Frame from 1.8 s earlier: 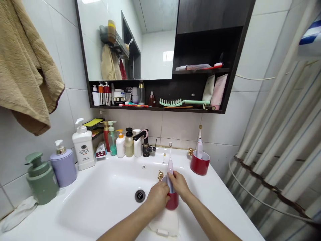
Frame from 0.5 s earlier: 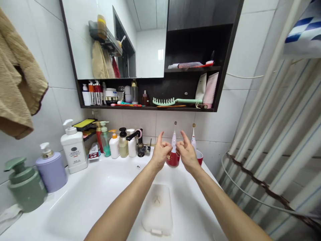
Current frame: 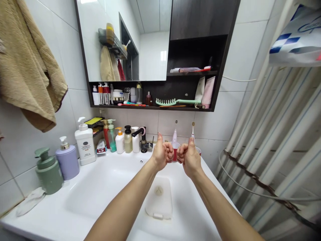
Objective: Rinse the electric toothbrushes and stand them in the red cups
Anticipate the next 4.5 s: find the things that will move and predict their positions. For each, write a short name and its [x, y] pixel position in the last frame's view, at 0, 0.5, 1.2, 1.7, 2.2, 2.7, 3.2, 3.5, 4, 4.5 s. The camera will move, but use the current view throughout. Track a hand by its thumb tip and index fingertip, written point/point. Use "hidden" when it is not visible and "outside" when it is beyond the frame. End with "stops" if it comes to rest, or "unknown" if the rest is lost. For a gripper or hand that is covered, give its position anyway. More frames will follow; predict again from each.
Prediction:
red cup with gold ornament: [198, 153] [192, 156] [164, 191] [160, 185] stops
pink-blue electric toothbrush with cartoon print: [193, 139] [193, 139] [165, 173] [148, 163] [160, 185] [157, 180] [157, 187] [161, 180] [162, 174] [166, 174]
white toothbrush head with yellow bristles: [193, 128] [193, 128] [166, 151] [138, 137] [147, 154] [145, 155] [142, 157] [149, 154] [158, 151] [156, 152]
left hand: [160, 134]/[171, 149] [166, 158]/[170, 173] [168, 170]/[168, 167] [147, 153]/[145, 151] [151, 157]/[153, 159] [148, 157]/[149, 159] [145, 159]/[146, 160] [152, 155]/[153, 158] [160, 153]/[157, 153] [159, 155]/[158, 154]
right hand: [191, 138]/[182, 153] [191, 153]/[193, 152] [165, 190]/[164, 189] [164, 188]/[162, 182] [159, 185]/[156, 187] [156, 186]/[156, 185] [156, 190]/[155, 195] [161, 183]/[158, 187] [161, 182]/[158, 182] [165, 179]/[162, 178]

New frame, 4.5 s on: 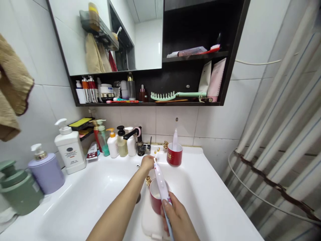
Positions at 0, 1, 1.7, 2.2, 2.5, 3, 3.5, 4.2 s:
red cup with gold ornament: [159, 197] [159, 197] [159, 197] [159, 197] [159, 197] [159, 197] [159, 197] [161, 206]
pink-blue electric toothbrush with cartoon print: [163, 192] [153, 209] [154, 210] [156, 209] [156, 208] [155, 209] [156, 203] [159, 181]
white toothbrush head with yellow bristles: [158, 153] [140, 161] [143, 161] [145, 162] [147, 161] [147, 161] [152, 157] [160, 152]
left hand: [156, 160]/[155, 160] [144, 164]/[142, 168] [148, 166]/[148, 170] [150, 168]/[151, 172] [151, 168]/[152, 172] [152, 168]/[153, 172] [152, 166]/[154, 169] [158, 208]/[162, 208]
right hand: [162, 198]/[158, 193] [155, 214]/[152, 212] [156, 213]/[155, 219] [156, 212]/[154, 216] [156, 212]/[154, 209] [156, 211]/[155, 214] [157, 195]/[154, 197] [160, 180]/[158, 184]

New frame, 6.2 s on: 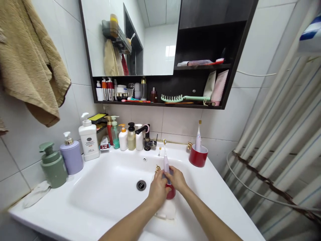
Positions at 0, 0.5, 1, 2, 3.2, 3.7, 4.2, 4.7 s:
red cup with gold ornament: [170, 190] [168, 181] stops
pink-blue electric toothbrush: [167, 168] [176, 170] [168, 188] [166, 192] [170, 178] [166, 189] stops
white toothbrush head: [165, 147] [167, 135] [152, 154] [151, 156] [172, 152] stops
white toothbrush head with yellow bristles: [160, 151] [160, 151] [160, 151] [160, 151] [160, 151] [152, 152] [153, 153] [155, 154]
left hand: [168, 190]/[170, 187] [160, 157]/[162, 156] [157, 157]/[158, 161] [155, 158]/[155, 161] unknown
right hand: [166, 172]/[165, 169] [172, 166]/[170, 160] [164, 182]/[160, 177] [162, 183]/[159, 186] [172, 178]/[168, 172] [165, 186]/[161, 182] [164, 184]/[161, 183] [164, 183]/[161, 182]

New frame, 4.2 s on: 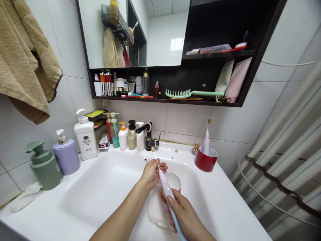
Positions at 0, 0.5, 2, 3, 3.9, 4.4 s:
red cup with gold ornament: [172, 187] [172, 187] [171, 194] [189, 157] [201, 159] [201, 159]
pink-blue electric toothbrush: [170, 199] [171, 200] [177, 166] [191, 143] [188, 138] [188, 138]
white toothbrush head with yellow bristles: [154, 154] [156, 156] [185, 131] [193, 124] [190, 122] [190, 122]
left hand: [160, 159]/[159, 162] [162, 161]/[163, 165] [169, 172]/[169, 170] [191, 155]/[195, 156] [204, 145]/[182, 120] [185, 138]/[196, 161]
right hand: [167, 194]/[163, 191] [167, 194]/[163, 190] [176, 161]/[174, 163] [195, 154]/[196, 150] [208, 143]/[221, 122] [207, 139]/[202, 152]

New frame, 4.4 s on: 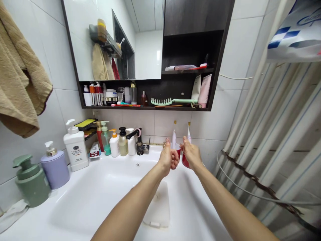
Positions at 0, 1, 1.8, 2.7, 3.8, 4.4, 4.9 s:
red cup with gold ornament: [176, 154] [160, 186] [173, 153] stops
pink-blue electric toothbrush with cartoon print: [189, 138] [158, 172] [165, 178] [157, 190] [166, 179] [161, 192] [157, 196]
white toothbrush head: [164, 157] [164, 157] [164, 157] [164, 157] [164, 157] [148, 153] [144, 156]
white toothbrush head with yellow bristles: [189, 127] [153, 147] [152, 150] [144, 156] hidden [155, 154] [155, 154]
left hand: [167, 140]/[176, 158] [161, 163]/[160, 162] [158, 165]/[162, 163] [149, 162]/[149, 162] unknown
right hand: [185, 140]/[182, 151] [159, 193]/[161, 189] [165, 189]/[162, 187] [156, 188]/[158, 196] [165, 182]/[162, 186] [160, 189]/[159, 195] [156, 192]/[154, 198]

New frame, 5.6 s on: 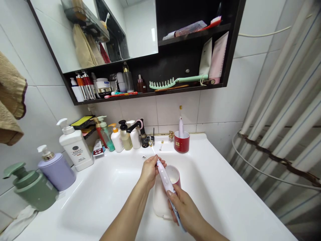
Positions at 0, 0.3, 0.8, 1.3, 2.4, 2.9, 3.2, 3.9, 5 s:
red cup with gold ornament: [182, 142] [182, 142] [182, 142] [182, 142] [182, 142] [182, 142] [182, 142] [183, 146] [171, 187]
red cup with gold ornament: [172, 179] [172, 179] [172, 179] [172, 189] [212, 166] [209, 151] [208, 149] [203, 148] [203, 148]
pink-blue electric toothbrush: [181, 128] [181, 128] [181, 128] [181, 128] [181, 128] [181, 128] [181, 128] [181, 128] [170, 160]
pink-blue electric toothbrush with cartoon print: [169, 189] [170, 191] [169, 191] [168, 160] [211, 145] [203, 131] [202, 128] [201, 128] [199, 133]
white toothbrush head: [152, 148] [153, 148] [154, 148] [169, 126] [201, 120] [195, 114] [194, 113] [197, 112] [195, 113]
white toothbrush head with yellow bristles: [181, 111] [181, 111] [181, 111] [181, 111] [181, 111] [181, 111] [181, 111] [181, 111] [172, 131]
left hand: [158, 155]/[160, 159] [159, 154]/[161, 159] [160, 155]/[162, 159] [165, 177]/[167, 171] [210, 162]/[211, 162] [205, 147]/[206, 147] [206, 146]/[207, 146] [182, 148]/[183, 147] [163, 171]/[165, 167]
right hand: [168, 188]/[166, 193] [168, 187]/[166, 194] [166, 188]/[166, 196] [167, 158]/[166, 156] [214, 148]/[210, 144] [205, 134]/[201, 127] [199, 133]/[199, 133] [200, 133]/[202, 129] [168, 156]/[166, 154]

